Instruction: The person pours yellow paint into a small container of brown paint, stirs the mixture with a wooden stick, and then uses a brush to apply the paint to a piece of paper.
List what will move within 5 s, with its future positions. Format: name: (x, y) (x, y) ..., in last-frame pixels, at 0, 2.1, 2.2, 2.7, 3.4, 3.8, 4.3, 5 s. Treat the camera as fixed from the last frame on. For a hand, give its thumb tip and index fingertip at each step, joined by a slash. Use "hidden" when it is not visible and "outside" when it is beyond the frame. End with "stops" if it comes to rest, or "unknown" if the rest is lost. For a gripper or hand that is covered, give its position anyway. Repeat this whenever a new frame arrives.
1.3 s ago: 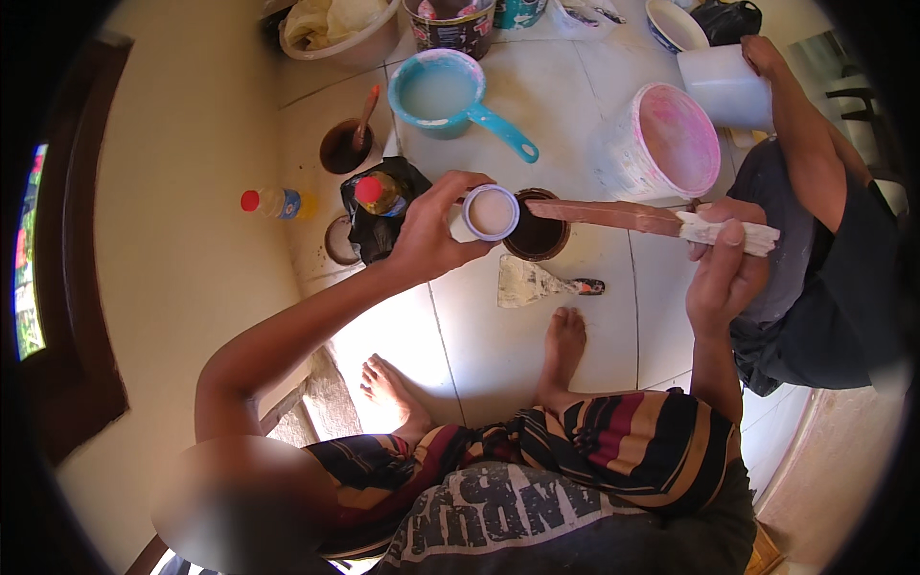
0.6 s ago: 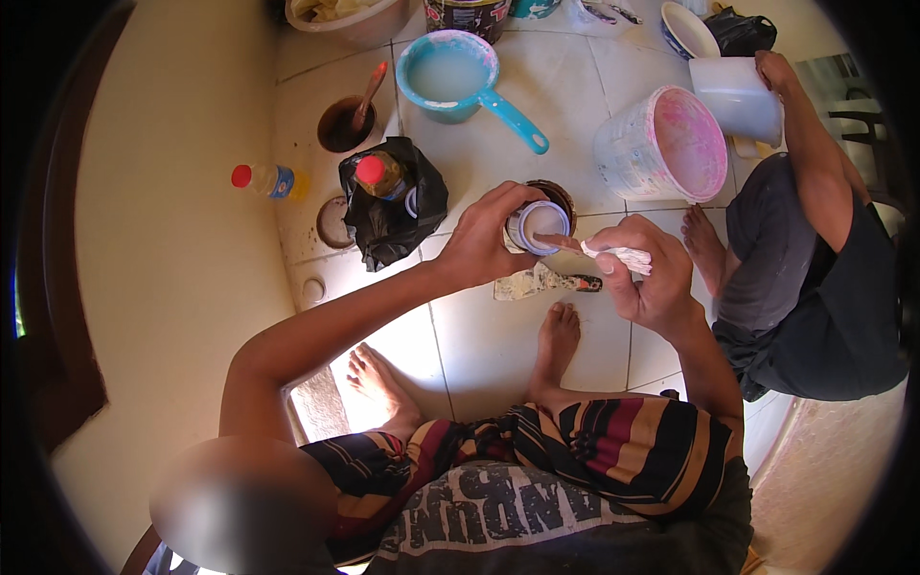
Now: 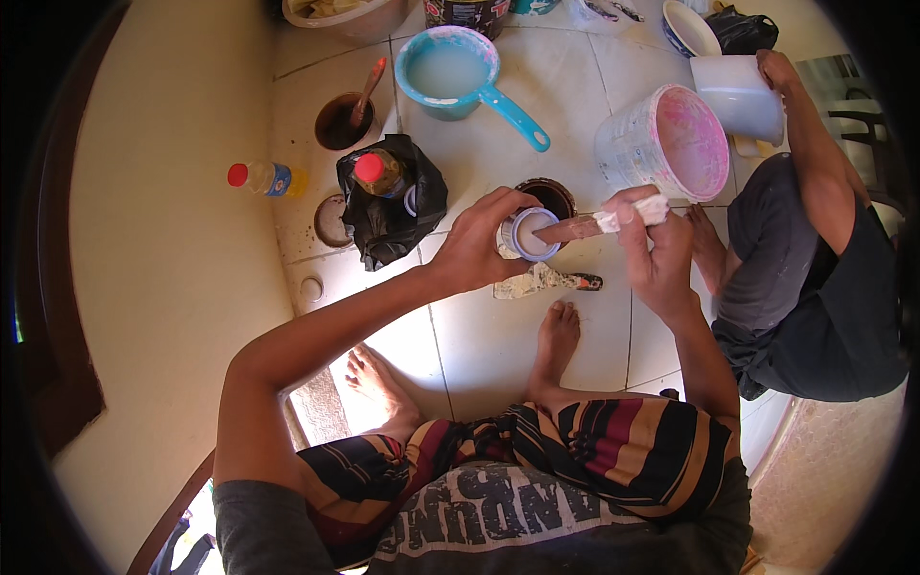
wooden stirring stick: (589, 226) (577, 252) (576, 253) (574, 252) (574, 251) (577, 244) (584, 243) (583, 249)
right hand: (620, 207)/(610, 209) (581, 270)/(590, 249) (579, 272)/(590, 250) (577, 275)/(590, 249) (580, 268)/(590, 245) (586, 258)/(596, 241) (588, 257)/(599, 242) (583, 265)/(594, 244)

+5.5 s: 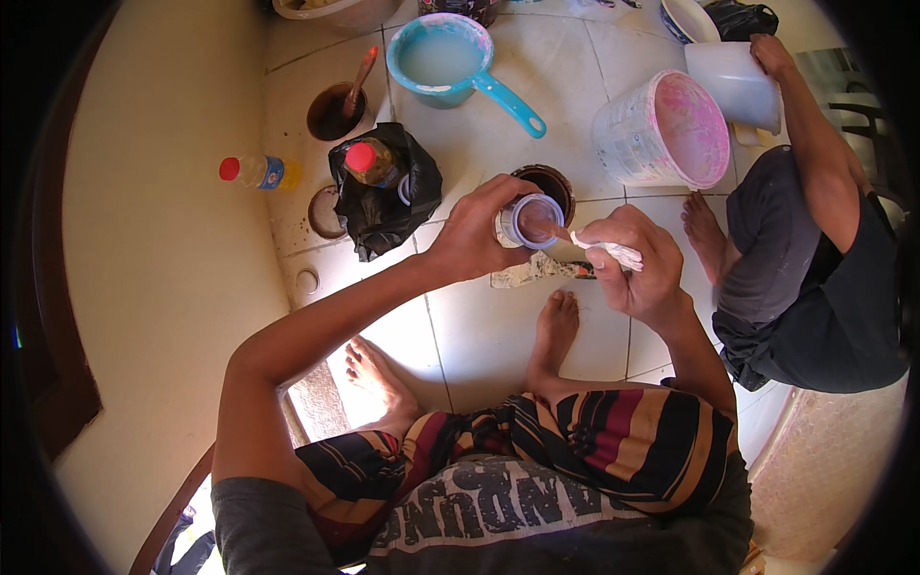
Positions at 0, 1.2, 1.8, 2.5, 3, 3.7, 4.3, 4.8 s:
small white paint jar: (532, 221) (532, 220) (529, 219) (530, 218) (520, 210) (515, 201) stops
wooden stirring stick: (574, 237) (590, 225) (573, 244) (581, 228) (583, 217) (609, 212) (617, 213) (616, 216)
left hand: (529, 250)/(539, 192) (527, 249)/(540, 191) (525, 248)/(536, 187) (525, 245)/(537, 188) (514, 235)/(528, 180) (511, 225)/(526, 174) (502, 221)/(526, 172) (497, 217)/(523, 171)
right hand: (577, 253)/(589, 233) (598, 240)/(609, 225) (577, 265)/(586, 240) (583, 244)/(591, 224) (592, 229)/(599, 210) (621, 222)/(622, 208) (626, 225)/(626, 212) (629, 227)/(627, 217)

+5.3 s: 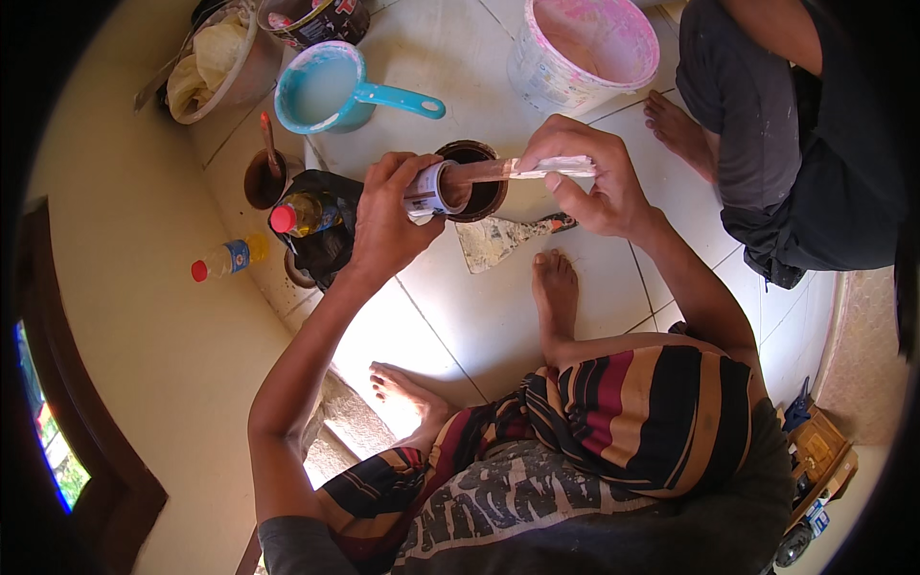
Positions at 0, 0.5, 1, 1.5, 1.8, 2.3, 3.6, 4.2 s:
wooden stirring stick: (510, 170) (511, 176) (514, 167) (523, 160) (517, 167) (520, 166) (525, 164) (528, 158)
right hand: (548, 183)/(530, 168) (555, 183)/(527, 173) (560, 172)/(535, 163) (568, 161)/(542, 158) (560, 167)/(542, 166) (549, 160)/(536, 162) (558, 154)/(548, 155) (557, 152)/(543, 147)

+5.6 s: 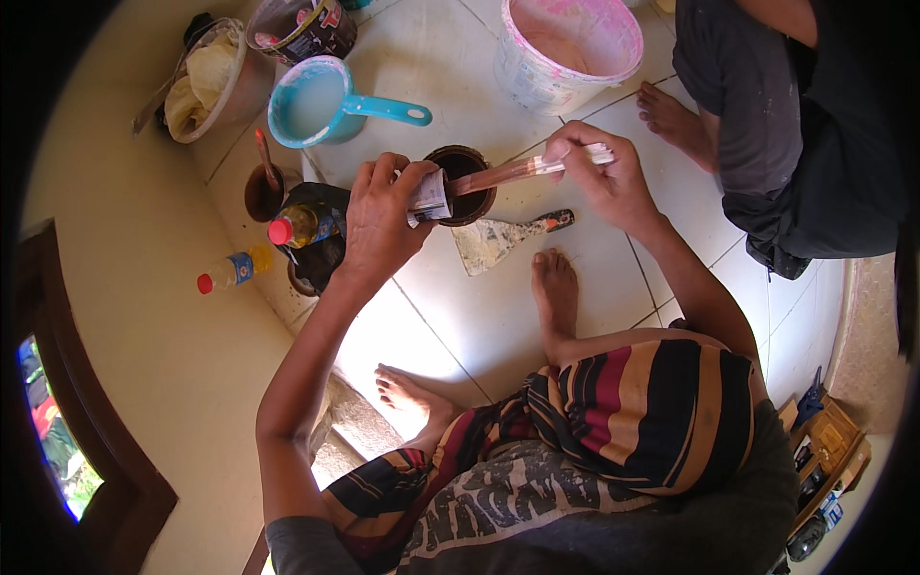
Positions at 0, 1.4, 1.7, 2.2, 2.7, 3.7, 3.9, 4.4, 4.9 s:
right hand: (555, 151)/(545, 156) (545, 131)/(531, 148) (553, 129)/(539, 146) (560, 128)/(546, 147) (556, 131)/(546, 150) (542, 153)/(537, 158) (535, 157)/(530, 163) (549, 150)/(546, 154) (523, 171)/(528, 167)

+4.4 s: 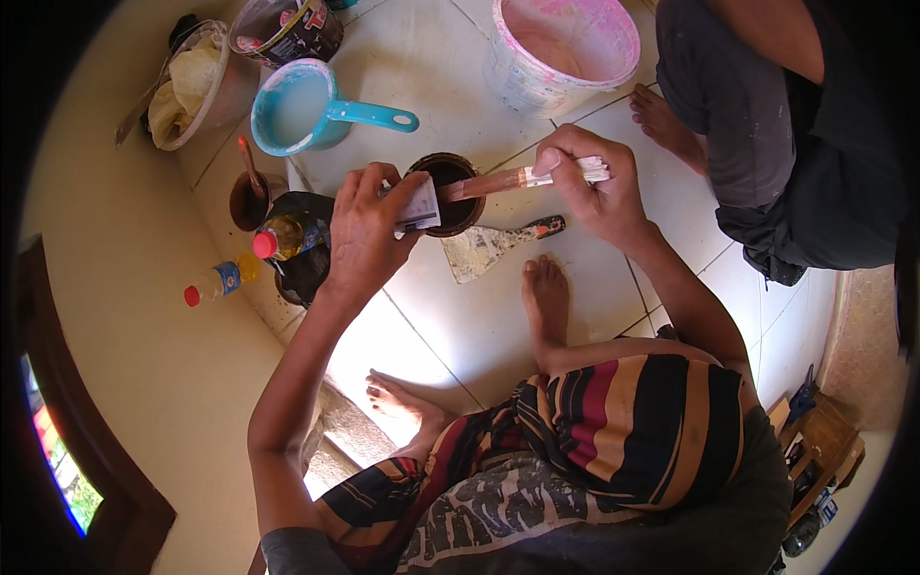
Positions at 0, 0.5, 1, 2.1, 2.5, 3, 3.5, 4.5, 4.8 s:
small white paint jar: (417, 206) (414, 204) (393, 217) (406, 268) stops
wooden stirring stick: (519, 177) (497, 190) (459, 180) (455, 179) (454, 188) (466, 182) (477, 193) (450, 200) (469, 195)
left hand: (411, 228)/(423, 175) (412, 227)/(412, 176) (421, 235)/(385, 187) (413, 281)/(402, 243) (424, 311)/(400, 262) (370, 320)/(352, 291) (382, 317)/(371, 286) (367, 307)/(357, 279) (381, 315)/(375, 285)
right hand: (541, 161)/(537, 165) (513, 183)/(519, 179) (465, 197)/(466, 184) (457, 190)/(458, 176) (456, 192)/(453, 180) (467, 191)/(467, 181) (467, 195)/(471, 189) (449, 202)/(455, 197) (461, 196)/(467, 188)

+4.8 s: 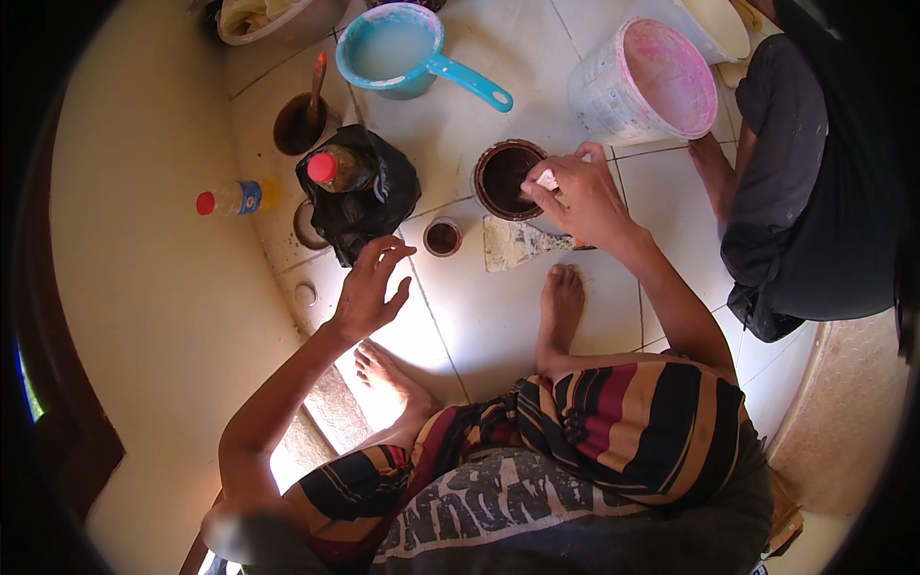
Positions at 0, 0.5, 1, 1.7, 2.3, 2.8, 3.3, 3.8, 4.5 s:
wooden stirring stick: (536, 187) (526, 183) (536, 166) (529, 174) (534, 187) (522, 175) (523, 169) (539, 166) (545, 172)
left hand: (404, 280)/(411, 248) (418, 296)/(426, 268) (430, 285)/(415, 248) (434, 278)/(420, 217) (429, 264)/(420, 223) (387, 231)/(362, 204) (409, 250)/(409, 228) (450, 259)/(429, 216) (461, 251)/(428, 205)
right hand: (530, 185)/(536, 180) (522, 186)/(529, 179) (537, 167)/(541, 167) (528, 176)/(535, 176) (529, 181)/(534, 179) (520, 176)/(528, 175) (520, 172)/(526, 168) (532, 166)/(539, 163) (543, 169)/(551, 165)

